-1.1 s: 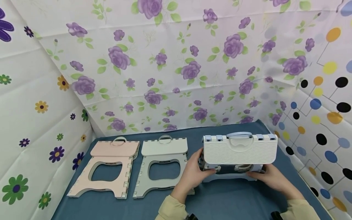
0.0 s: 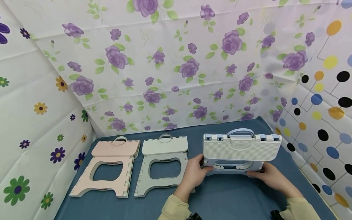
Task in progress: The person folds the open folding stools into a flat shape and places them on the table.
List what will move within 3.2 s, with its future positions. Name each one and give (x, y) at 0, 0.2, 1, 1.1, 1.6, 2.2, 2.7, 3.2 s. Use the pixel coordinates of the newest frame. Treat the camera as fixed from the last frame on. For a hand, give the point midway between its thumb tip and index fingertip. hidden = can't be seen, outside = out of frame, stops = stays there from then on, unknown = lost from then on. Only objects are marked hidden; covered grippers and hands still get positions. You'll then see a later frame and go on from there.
light blue folding stool: (239, 154) (239, 155) (236, 152) (235, 152) (230, 156) (228, 160) stops
left hand: (209, 161) (208, 162) (210, 166) (210, 165) (208, 165) (203, 163) (210, 168) (213, 176)
right hand: (243, 165) (244, 165) (250, 165) (250, 165) (251, 165) (249, 166) (248, 163) (246, 167)

